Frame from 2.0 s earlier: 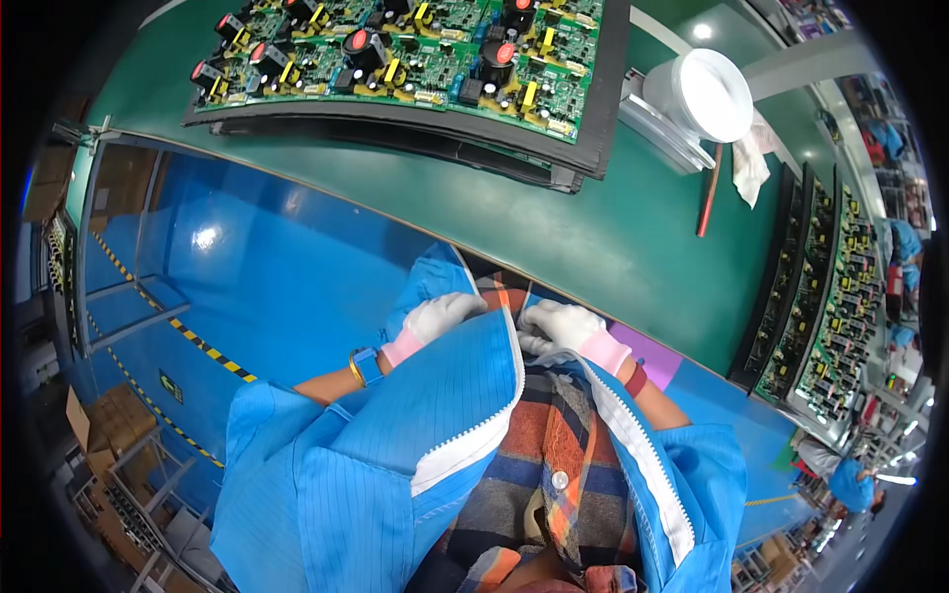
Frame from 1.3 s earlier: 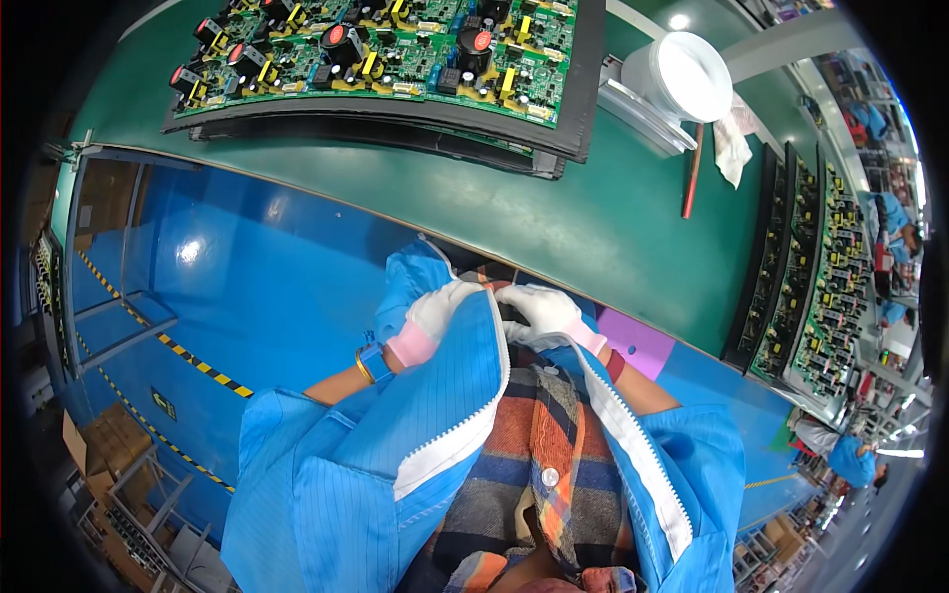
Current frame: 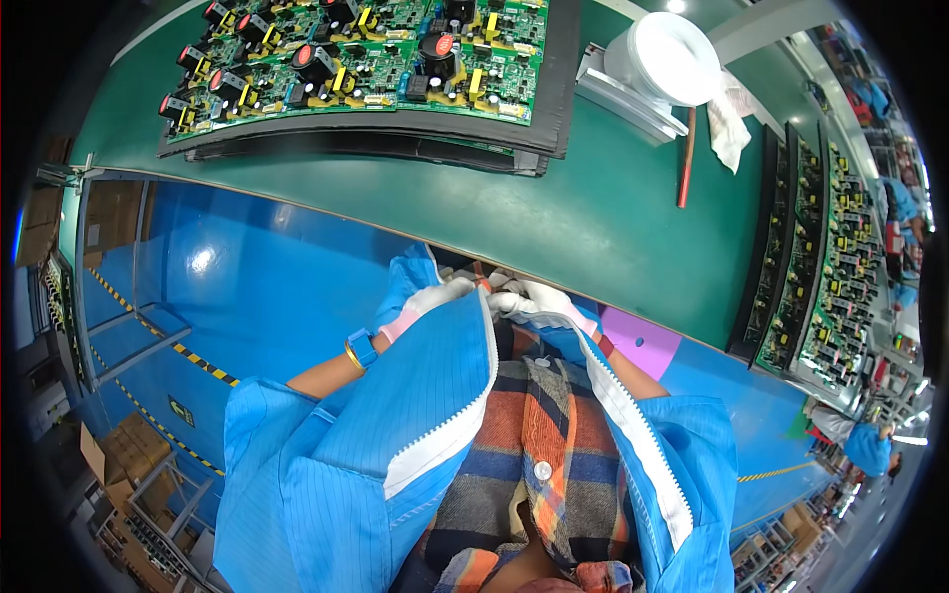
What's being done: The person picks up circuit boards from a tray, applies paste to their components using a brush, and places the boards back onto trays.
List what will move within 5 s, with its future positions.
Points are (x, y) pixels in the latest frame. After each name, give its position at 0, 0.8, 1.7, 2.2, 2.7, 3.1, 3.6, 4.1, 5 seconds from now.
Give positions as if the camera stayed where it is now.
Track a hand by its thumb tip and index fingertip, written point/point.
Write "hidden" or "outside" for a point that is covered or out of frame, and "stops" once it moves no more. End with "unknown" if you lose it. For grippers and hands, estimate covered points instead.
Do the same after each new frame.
black waist bag with strap: hidden hidden hidden hidden (660, 399) (661, 379) (663, 369) (651, 362) (644, 364)
left hand: (472, 304)/(472, 300) (455, 325)/(448, 318) (462, 286)/(463, 286) (413, 277)/(415, 277) (400, 274)/(402, 275) (392, 278)/(394, 279) (381, 297)/(384, 297) (358, 314)/(359, 313) (414, 260)/(411, 250)
right hand: (492, 298)/(489, 286) (482, 318)/(491, 301) (487, 310)/(488, 292) (583, 315)/(570, 299) (740, 394)/(720, 404) (783, 417)/(767, 419) (779, 395)/(761, 385) (769, 398)/(761, 381) (761, 398)/(754, 381)

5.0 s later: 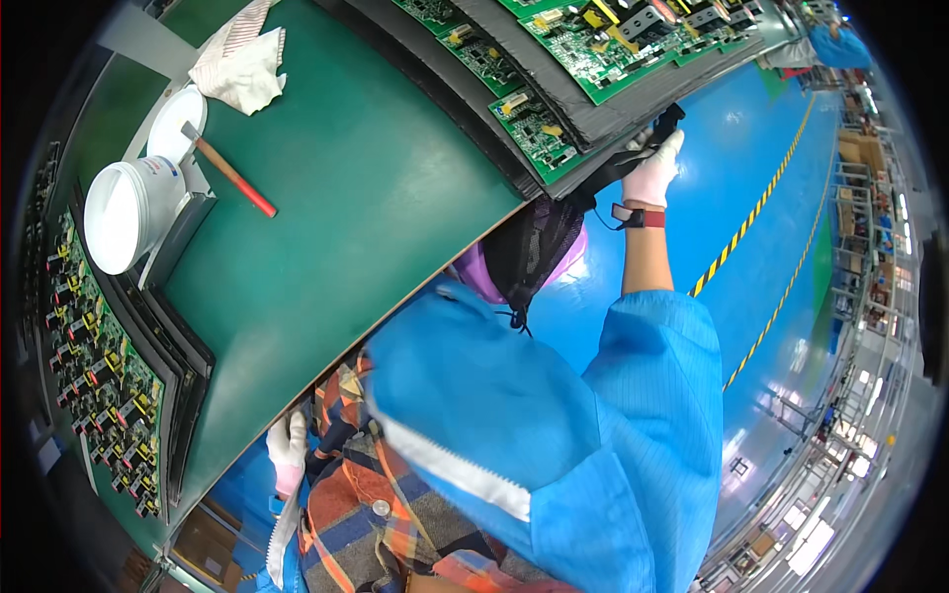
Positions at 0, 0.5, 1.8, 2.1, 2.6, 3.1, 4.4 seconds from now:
black waist bag with strap: (531, 249) (532, 252) (505, 253) (515, 260) (514, 256) (502, 263) (507, 245)
left hand: (293, 416)/(290, 408) (316, 394)/(313, 384) (321, 389)/(312, 377) (319, 388)/(311, 374) (313, 388)/(311, 376) (318, 388)/(314, 377) (298, 402)/(301, 395)
right hand: (683, 136)/(656, 128) (602, 228)/(596, 224) (508, 232)/(509, 228) (506, 222)/(507, 218) (526, 205)/(556, 191) (504, 233)/(533, 204) (640, 287)/(611, 249)

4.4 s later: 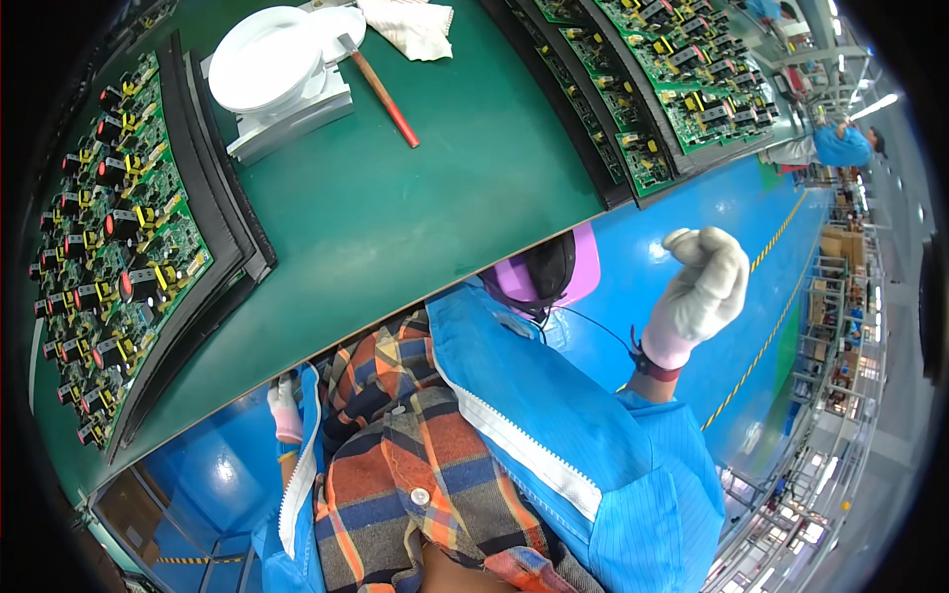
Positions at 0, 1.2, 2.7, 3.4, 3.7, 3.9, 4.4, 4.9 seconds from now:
black waist bag with strap: (546, 267) (546, 267) (546, 267) (546, 267) (546, 267) (546, 267) (546, 267) (537, 249)
red-handled brush: (381, 93) (381, 93) (727, 262) hidden hidden hidden (603, 267) (546, 252)
black foam tray of circuit boards: (697, 67) (697, 67) (681, 43) (628, 70) (586, 73) (597, 76) (616, 89) (603, 98)
green circuit board: (700, 122) (700, 122) (664, 114) (550, 172) (513, 163) (515, 150) (553, 167) (551, 167)
left hand: (288, 379)/(291, 374) (293, 350)/(299, 308) (578, 44)/(572, 49) (441, 14)/(457, 11) outside (383, 4)/(391, 5) (393, 6)/(404, 5) outside
right hand: (719, 251)/(701, 232) (410, 70)/(377, 63) (738, 234)/(732, 224) (764, 166)/(759, 161) (747, 149)/(745, 150) (756, 150)/(749, 146) (582, 260)/(603, 254) (529, 258)/(547, 243)

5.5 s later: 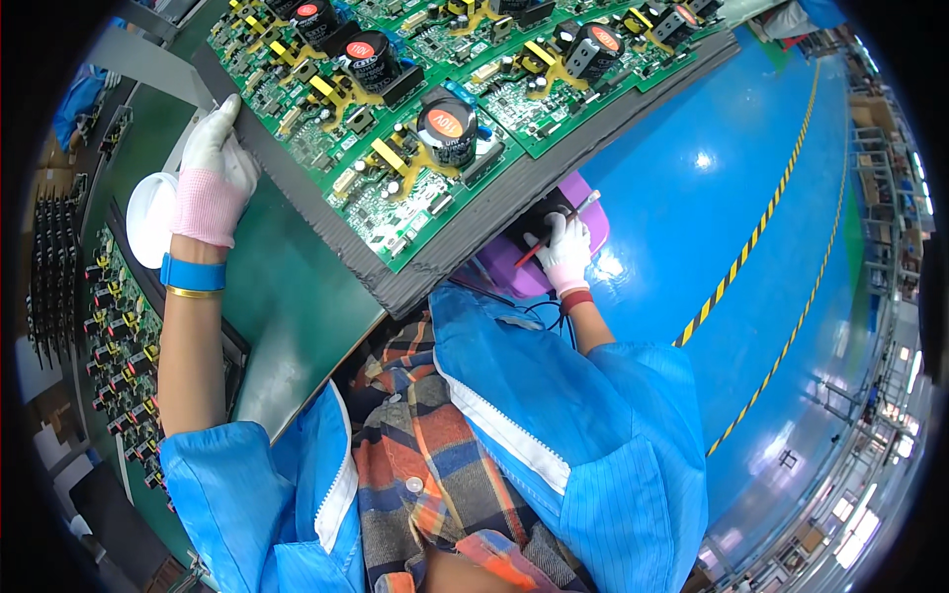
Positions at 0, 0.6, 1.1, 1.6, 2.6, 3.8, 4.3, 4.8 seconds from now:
black waist bag with strap: (531, 225) (542, 246) (542, 246) (542, 246) hidden hidden hidden hidden
red-handled brush: (556, 230) hidden hidden hidden (238, 197) (214, 312) (228, 325) (221, 328)
black foam tray of circuit boards: (445, 67) (449, 54) (485, 26) outside (142, 432) (142, 397) (150, 390) (138, 379)
green circuit board: (418, 178) (432, 177) (489, 159) (476, 149) (242, 587) (175, 518) (172, 511) (166, 500)
left hand: (234, 103)/(241, 92) (237, 104)/(244, 92) (270, 70)/(286, 66) (244, 54)/(250, 58) (136, 533)/(137, 522) (167, 512)/(168, 504) (165, 498)/(175, 481) (164, 487)/(167, 475)
right hand: (531, 241)/(549, 222) (712, 99)/(713, 101) (737, 33)/(732, 32) (767, 45)/(760, 48) (178, 190)/(191, 192) (227, 345)/(193, 300) (234, 351)/(209, 314) (218, 353)/(194, 308)

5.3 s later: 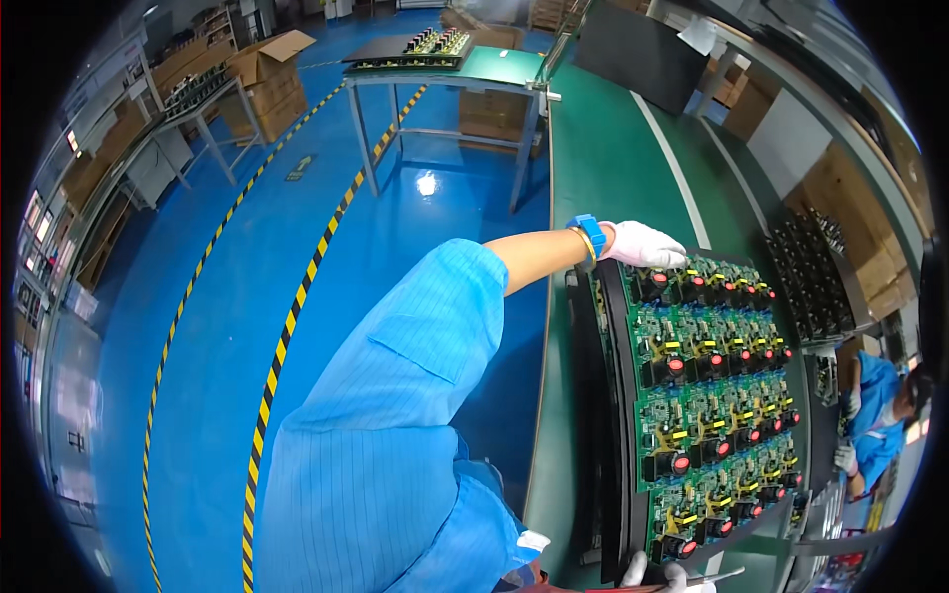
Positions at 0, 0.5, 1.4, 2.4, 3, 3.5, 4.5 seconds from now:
red-handled brush: (667, 586) (656, 582) outside outside outside outside outside
black foam tray of circuit boards: (704, 397) (700, 393) (711, 426) stops
green circuit board: (652, 285) (650, 272) (653, 280) outside stops
left hand: (682, 266)/(682, 258) (696, 246)/(694, 238) (648, 287)/(661, 284) outside outside outside outside
right hand: (646, 555)/(671, 569) (634, 551)/(666, 567) outside outside outside outside outside

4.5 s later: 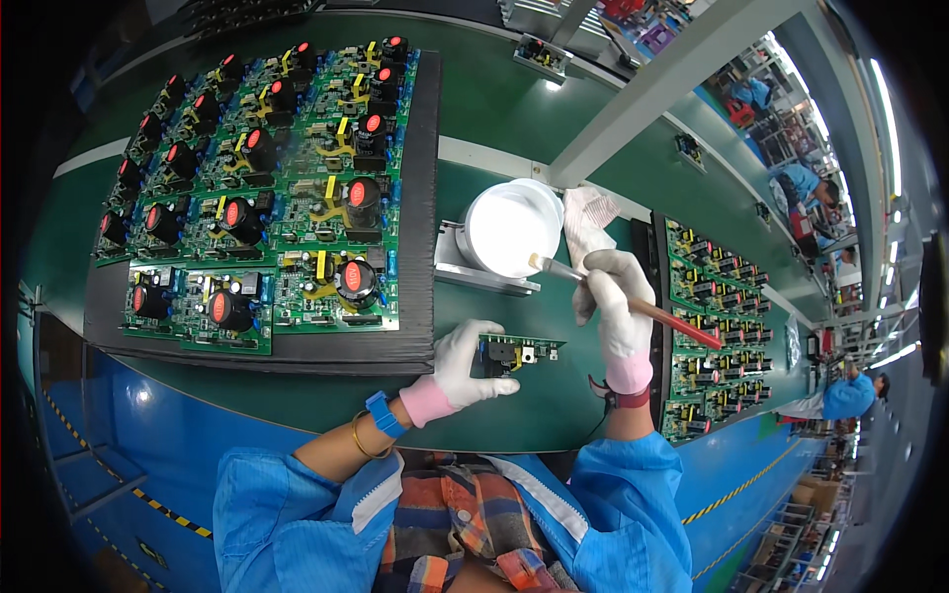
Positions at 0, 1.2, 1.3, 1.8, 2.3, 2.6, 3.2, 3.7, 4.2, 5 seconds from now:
red-handled brush: (626, 301) (609, 226) (622, 246) (612, 362) (618, 367) (571, 411) (639, 360) (632, 349) (585, 405) (617, 374)
green circuit board: (516, 353) (517, 351) (516, 351) (507, 348) (509, 346) (508, 347) (505, 345) (506, 347) (506, 345) (511, 411)
left hand: (518, 391)/(496, 329) (513, 389)/(493, 327) (513, 388)/(494, 327) (503, 383)/(483, 322) (503, 381)/(482, 322) (504, 382)/(485, 323) (501, 380)/(481, 321) (503, 382)/(483, 323) (501, 382)/(481, 323) (498, 474)/(481, 382)
right hand: (596, 278)/(583, 268) (566, 225)/(558, 247) (593, 235)/(576, 255) (574, 361)/(563, 358) (581, 357)/(574, 352) (534, 375)/(544, 371) (611, 348)/(600, 347) (597, 341)/(590, 341) (552, 365)/(564, 363) (605, 318)/(603, 302)

